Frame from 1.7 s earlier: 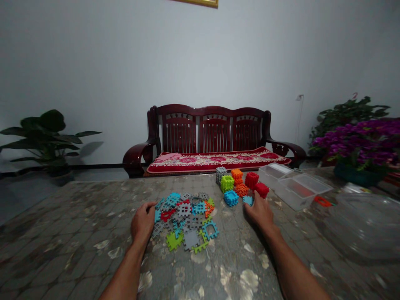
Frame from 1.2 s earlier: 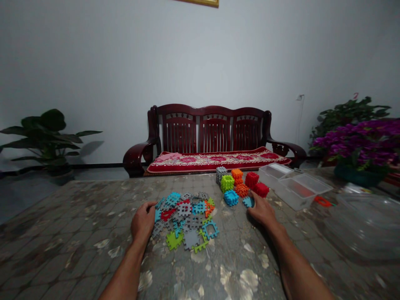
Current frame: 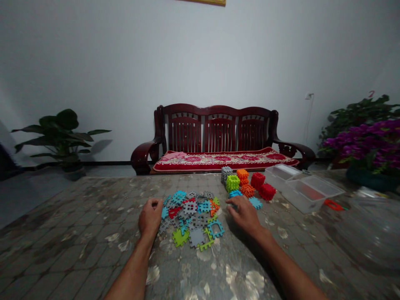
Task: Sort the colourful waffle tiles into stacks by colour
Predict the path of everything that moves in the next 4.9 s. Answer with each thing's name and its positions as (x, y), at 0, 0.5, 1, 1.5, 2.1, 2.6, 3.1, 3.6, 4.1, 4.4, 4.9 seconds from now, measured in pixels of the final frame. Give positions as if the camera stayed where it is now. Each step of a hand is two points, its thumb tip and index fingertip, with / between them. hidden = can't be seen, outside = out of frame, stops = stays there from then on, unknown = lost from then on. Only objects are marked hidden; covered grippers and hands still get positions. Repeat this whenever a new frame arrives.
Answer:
light blue perforated square tile: (204, 206) (204, 206) (204, 206) (207, 205) (208, 204) (246, 189) (255, 201) stops
orange triangular tile: (214, 208) (213, 204) hidden hidden hidden (223, 216) stops
right hand: (231, 206)/(227, 204) (212, 213)/(211, 200) (222, 204)/(217, 193) (213, 210)/(210, 197) (215, 211)/(210, 199) (250, 195)/(252, 186) (260, 206)/(262, 196) (254, 205)/(260, 194) (251, 202)/(250, 195) (215, 209)/(211, 205) (174, 208)/(179, 187)

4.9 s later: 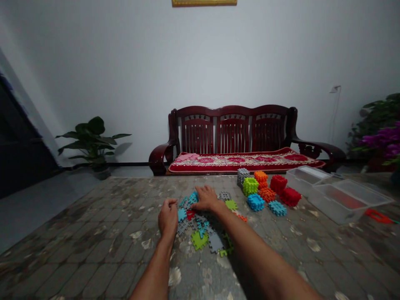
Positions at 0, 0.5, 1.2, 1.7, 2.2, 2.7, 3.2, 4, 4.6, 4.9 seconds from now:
bright blue square tile: hidden hidden (191, 202) (187, 201) (210, 203) (244, 213) (261, 197) (256, 198) stops
light blue solid square tile: hidden hidden hidden (186, 202) (208, 204) (238, 215) (238, 216) (238, 216) (238, 216) (260, 194)
left hand: (173, 204)/(176, 201) (175, 204)/(178, 201) (175, 206)/(182, 204) (174, 204)/(179, 201) (186, 201)/(188, 197) (183, 203)/(186, 201) stops
right hand: (191, 209)/(195, 188) (196, 207)/(194, 192) (202, 203)/(195, 190) (196, 207)/(189, 195) (215, 212)/(206, 193) (246, 224)/(238, 205) (264, 206)/(257, 188) (254, 204)/(251, 192) (242, 223)/(237, 202) (263, 203)/(260, 184)

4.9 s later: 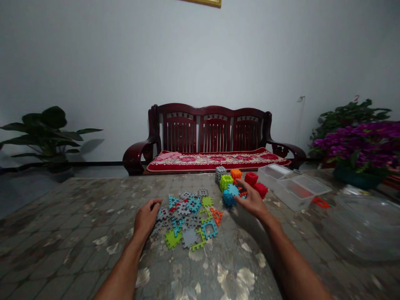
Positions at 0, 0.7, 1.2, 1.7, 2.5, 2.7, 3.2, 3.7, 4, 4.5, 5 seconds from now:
light blue solid square tile: (233, 190) (246, 197) (246, 195) (246, 198) stops
orange triangular tile: (217, 216) (217, 216) (217, 216) (217, 216) (217, 216) (216, 214) (218, 206) (249, 190) (241, 195) (231, 205) (221, 215)
left hand: (157, 203)/(161, 201) (157, 204)/(161, 201) (158, 204)/(162, 201) (158, 204)/(162, 201) (158, 204)/(162, 201) (157, 204)/(162, 201) (157, 203)/(162, 202) (158, 203)/(162, 201) (157, 204)/(162, 201) (163, 202)/(167, 202) (163, 199)/(170, 199)
right hand: (235, 198)/(234, 181) (249, 201)/(248, 189) (246, 199)/(251, 188) (245, 204)/(250, 191) (221, 215)/(221, 210) (218, 219)/(221, 216) (223, 206)/(222, 206) (253, 187)/(253, 188) (246, 192)/(245, 192) (214, 212)/(209, 205) (183, 217)/(179, 205)

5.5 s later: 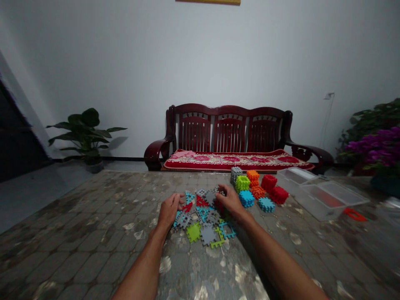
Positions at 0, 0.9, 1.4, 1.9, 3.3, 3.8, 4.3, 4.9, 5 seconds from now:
orange triangular tile: hidden hidden (236, 209) (261, 193) (256, 190) stops
red triangular tile: hidden (218, 205) (218, 205) (218, 205) (218, 205) (218, 205) (217, 205) (293, 206) (291, 209)
right hand: (217, 195)/(216, 186) (241, 219)/(236, 206) (246, 216)/(238, 204) (265, 199)/(262, 188) (262, 192)/(257, 186) (225, 204)/(217, 197) (224, 205)/(218, 199) (298, 212)/(298, 202) (297, 213)/(297, 204)

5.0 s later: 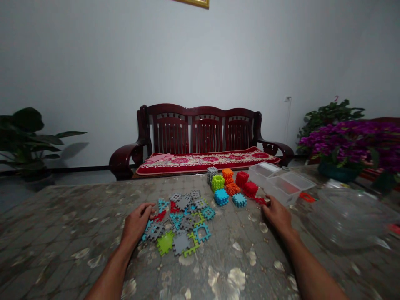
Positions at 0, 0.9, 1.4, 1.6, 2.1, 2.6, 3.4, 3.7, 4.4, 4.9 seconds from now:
red triangular tile: (174, 208) (174, 208) (173, 206) (170, 206) (198, 207) (254, 203) stops
right hand: (265, 205)/(265, 196) (188, 215)/(185, 214) (176, 208)/(176, 209) (173, 208)/(174, 209) (202, 214)/(200, 215) (259, 210)/(257, 212) (258, 207)/(257, 202) (258, 206)/(258, 199) (260, 208)/(257, 204) (263, 203)/(259, 202)

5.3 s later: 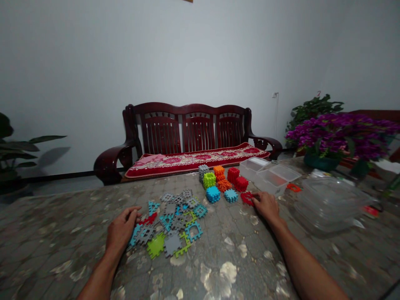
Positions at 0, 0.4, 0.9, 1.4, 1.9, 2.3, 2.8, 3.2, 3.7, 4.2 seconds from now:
red triangular tile: (247, 197) (251, 194) (245, 201) (246, 199) (253, 197) (249, 196) (256, 192) (257, 193) (250, 194) (248, 195)
right hand: (254, 198)/(253, 195) (257, 198)/(254, 198) (250, 209)/(250, 208) (248, 208)/(247, 211) (258, 195)/(257, 203) (250, 203)/(251, 199) (262, 195)/(263, 193) (259, 196)/(259, 196) (252, 197)/(253, 192) (248, 199)/(249, 193)

